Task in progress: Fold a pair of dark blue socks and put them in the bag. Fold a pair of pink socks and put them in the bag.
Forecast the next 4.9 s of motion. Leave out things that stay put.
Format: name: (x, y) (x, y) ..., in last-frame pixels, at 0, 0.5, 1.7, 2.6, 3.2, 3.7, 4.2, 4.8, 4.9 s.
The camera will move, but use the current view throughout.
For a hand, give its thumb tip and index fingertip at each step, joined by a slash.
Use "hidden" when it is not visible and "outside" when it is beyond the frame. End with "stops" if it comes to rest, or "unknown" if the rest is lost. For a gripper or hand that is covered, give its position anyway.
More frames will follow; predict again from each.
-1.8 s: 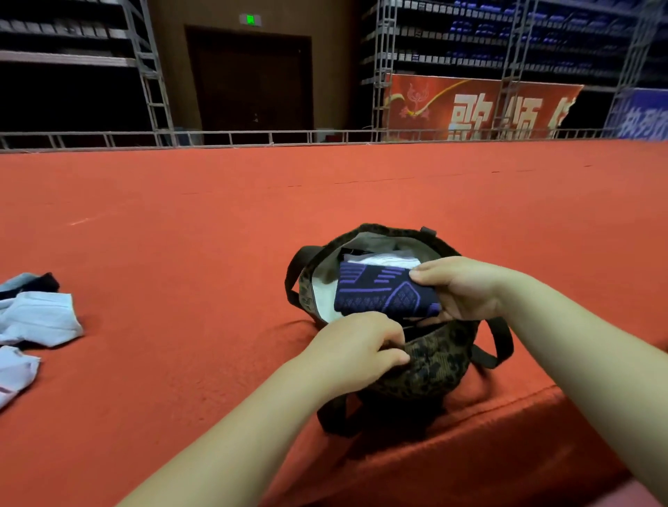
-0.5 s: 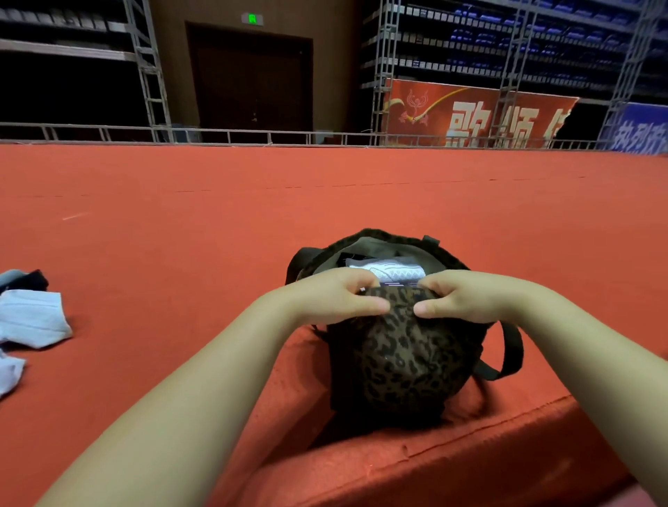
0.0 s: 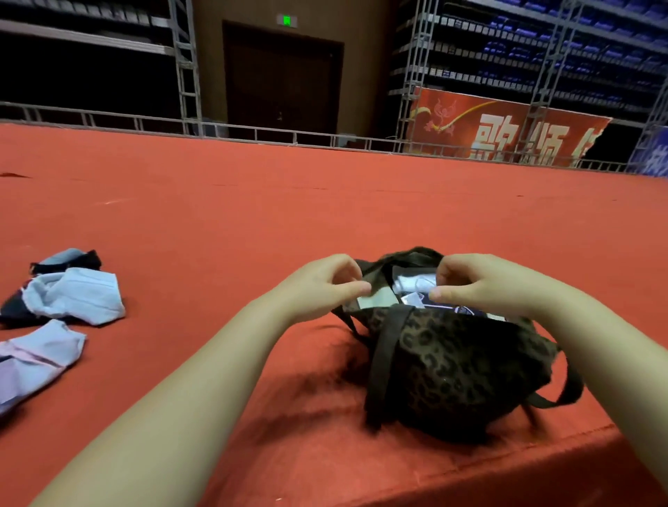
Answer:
leopard print bag: (451, 350) (340, 321) stops
pink socks: (47, 350) (47, 350) (172, 326) (183, 365) (168, 350) (194, 338) (193, 348) (190, 354) (190, 356)
left hand: (371, 286)/(364, 283) (145, 358)/(142, 368) (139, 319)/(131, 344) (130, 313)/(181, 335) (68, 306)/(90, 311) (158, 334)/(145, 344) (149, 334)/(147, 344) (142, 325)/(135, 340) (136, 331)/(136, 337)
right hand: (427, 292)/(443, 293) (174, 336)/(192, 341) (161, 316)/(166, 323) (149, 315)/(150, 330) (185, 312)/(190, 327) (192, 302)/(192, 323) (180, 303)/(159, 323) (192, 306)/(186, 328) (183, 308)/(176, 333)

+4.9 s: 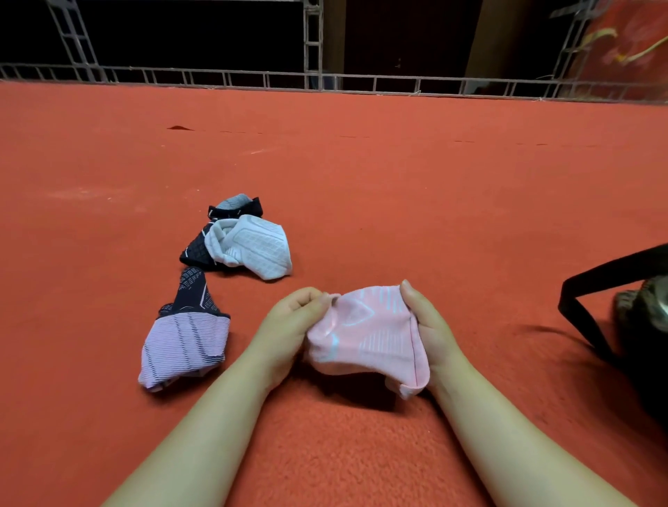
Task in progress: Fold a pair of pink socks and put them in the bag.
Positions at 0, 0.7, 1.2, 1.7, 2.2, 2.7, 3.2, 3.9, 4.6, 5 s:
pink socks: (369, 335) (359, 313) (339, 308) (375, 354) (342, 322) (368, 329) (369, 320) (367, 371) (360, 368) (365, 330)
left hand: (335, 303)/(337, 311) (288, 267)/(288, 268) (373, 320)/(355, 293) (385, 343)/(381, 334) (288, 265)/(290, 281) (359, 313)/(347, 302) (297, 278)/(313, 282) (286, 272)/(271, 241) (298, 300)/(293, 274) (264, 271)/(255, 242)
right hand: (395, 283)/(357, 305) (409, 275)/(403, 294) (402, 276)/(360, 316) (390, 285)/(362, 311) (367, 302)/(376, 311) (380, 282)/(360, 292) (392, 276)/(363, 282) (422, 397)/(383, 393) (451, 321)/(459, 355) (464, 356)/(474, 318)

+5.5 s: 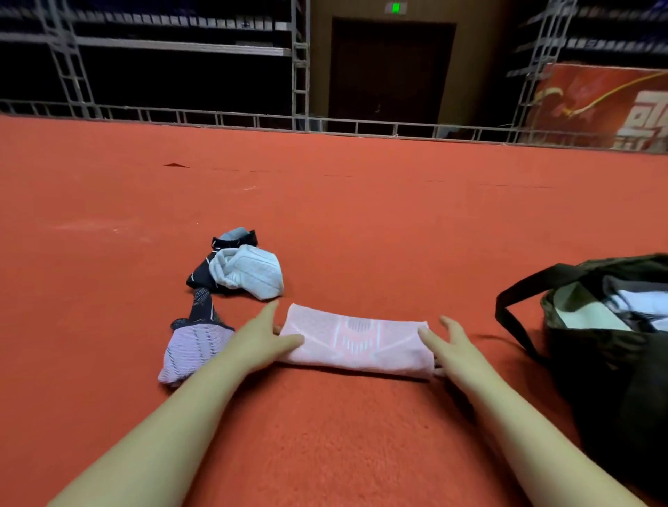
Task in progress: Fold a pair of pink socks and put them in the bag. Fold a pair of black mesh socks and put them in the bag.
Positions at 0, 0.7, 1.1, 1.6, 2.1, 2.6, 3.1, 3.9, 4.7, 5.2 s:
leopard print bag: (611, 361) (611, 361) (611, 361) (611, 361) (611, 361) (611, 361) (611, 361) (611, 361) outside (529, 335)
pink socks: (357, 343) (372, 343) (371, 342) (355, 307) (353, 280) (351, 388) (355, 397) (596, 292) outside outside
left hand: (302, 337)/(281, 300) (355, 333)/(350, 301) (378, 329)/(366, 321) (362, 253)/(355, 261) (328, 292)/(335, 243) (326, 376)/(312, 382) (335, 378)/(323, 378) (531, 274)/(510, 248) (657, 291)/(631, 317) (368, 299)/(368, 309)
right hand: (413, 324)/(436, 314) (423, 335)/(432, 317) (426, 328)/(431, 337) (401, 302)/(423, 277) (385, 302)/(379, 288) (389, 371)/(389, 386) (373, 365)/(385, 374) (601, 276)/(631, 250) outside (405, 296)/(415, 301)

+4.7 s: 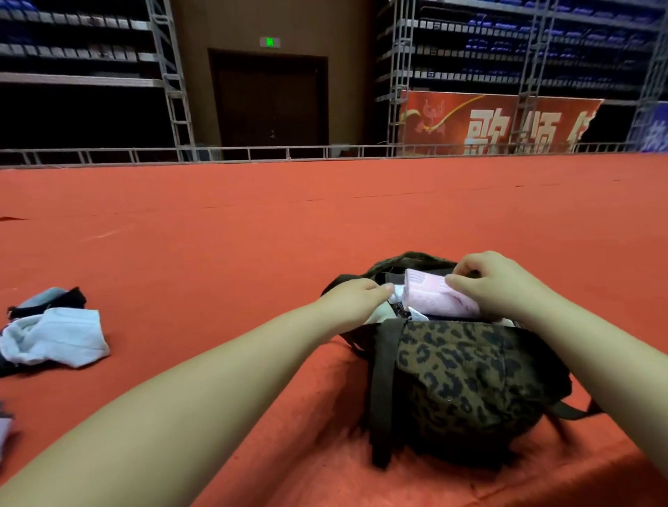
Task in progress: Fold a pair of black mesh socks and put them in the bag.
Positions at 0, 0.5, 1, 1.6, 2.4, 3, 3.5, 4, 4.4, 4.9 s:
leopard print bag: (459, 361) (446, 328) stops
pink socks: (438, 296) (383, 306) stops
black mesh socks with purple lining: (4, 431) (4, 431) (4, 431) (95, 433) (129, 391) (156, 402) (172, 419) (147, 427) (148, 405) (169, 429)
left hand: (392, 282)/(384, 307) (146, 348)/(145, 358) outside (73, 393)/(49, 404) (9, 360)/(33, 385) (104, 403)/(101, 391) (125, 404)/(118, 403) (48, 370)/(47, 374) outside/(16, 371) (103, 397)/(85, 382)
right hand: (448, 279)/(455, 289) (182, 336)/(194, 338) outside/(0, 432) (92, 344)/(90, 392) (135, 360)/(179, 366) (134, 364)/(148, 377) (142, 391)/(157, 390) (131, 414)/(142, 407) (169, 364)/(163, 374) (145, 442)/(155, 438)

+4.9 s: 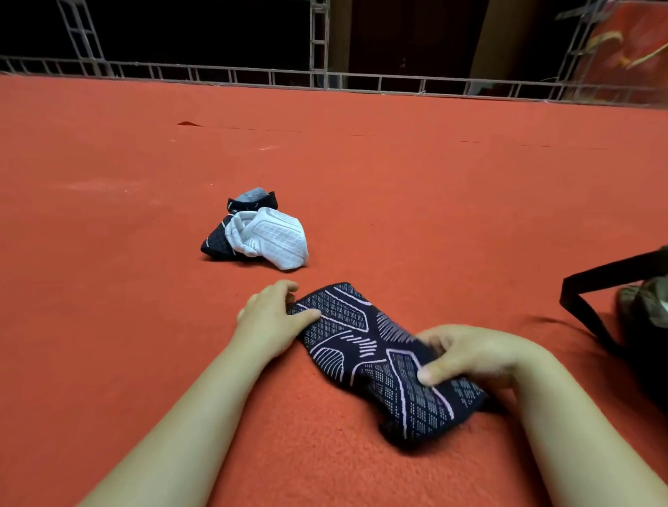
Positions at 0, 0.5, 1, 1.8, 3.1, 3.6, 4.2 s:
black mesh socks with purple lining: (381, 361) (388, 349) (360, 341) (372, 319) (370, 349) (493, 340) outside
left hand: (323, 309)/(299, 287) (343, 280)/(356, 312) (346, 322)/(324, 255) (348, 344)/(349, 320) (349, 333)/(330, 320) (451, 308)/(438, 271) outside
right hand: (418, 383)/(389, 371) (428, 333)/(387, 337) (385, 309)/(388, 276) (403, 345)/(400, 330) (396, 325)/(406, 335) (522, 314)/(541, 293) outside

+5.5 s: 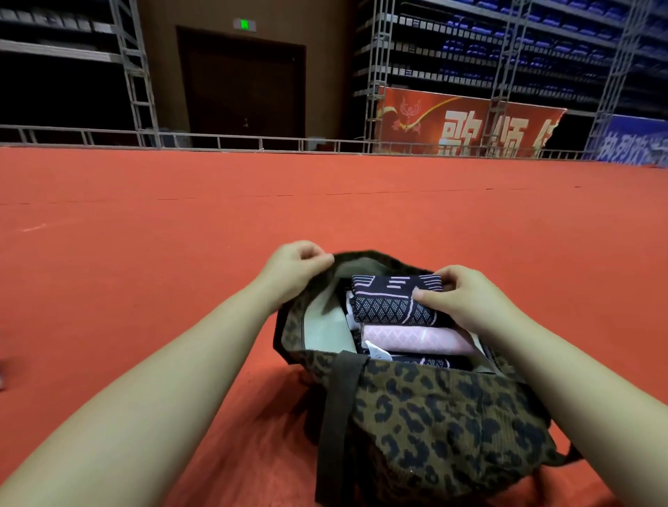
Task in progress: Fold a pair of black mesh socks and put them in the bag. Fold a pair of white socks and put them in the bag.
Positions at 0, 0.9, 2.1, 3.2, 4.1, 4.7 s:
leopard print bag: (417, 387) (413, 360) (19, 387) stops
black mesh socks with purple lining: (395, 299) (374, 281) (366, 291) hidden hidden hidden
white socks: outside outside outside (13, 362) (22, 413) (58, 400)
left hand: (331, 258)/(326, 266) (376, 217)/(369, 226) (211, 290)/(216, 296) outside outside outside
right hand: (410, 293)/(423, 290) (389, 275)/(414, 276) (217, 284)/(234, 302) (49, 359)/(59, 378) (28, 373)/(56, 391) (93, 340)/(80, 363)

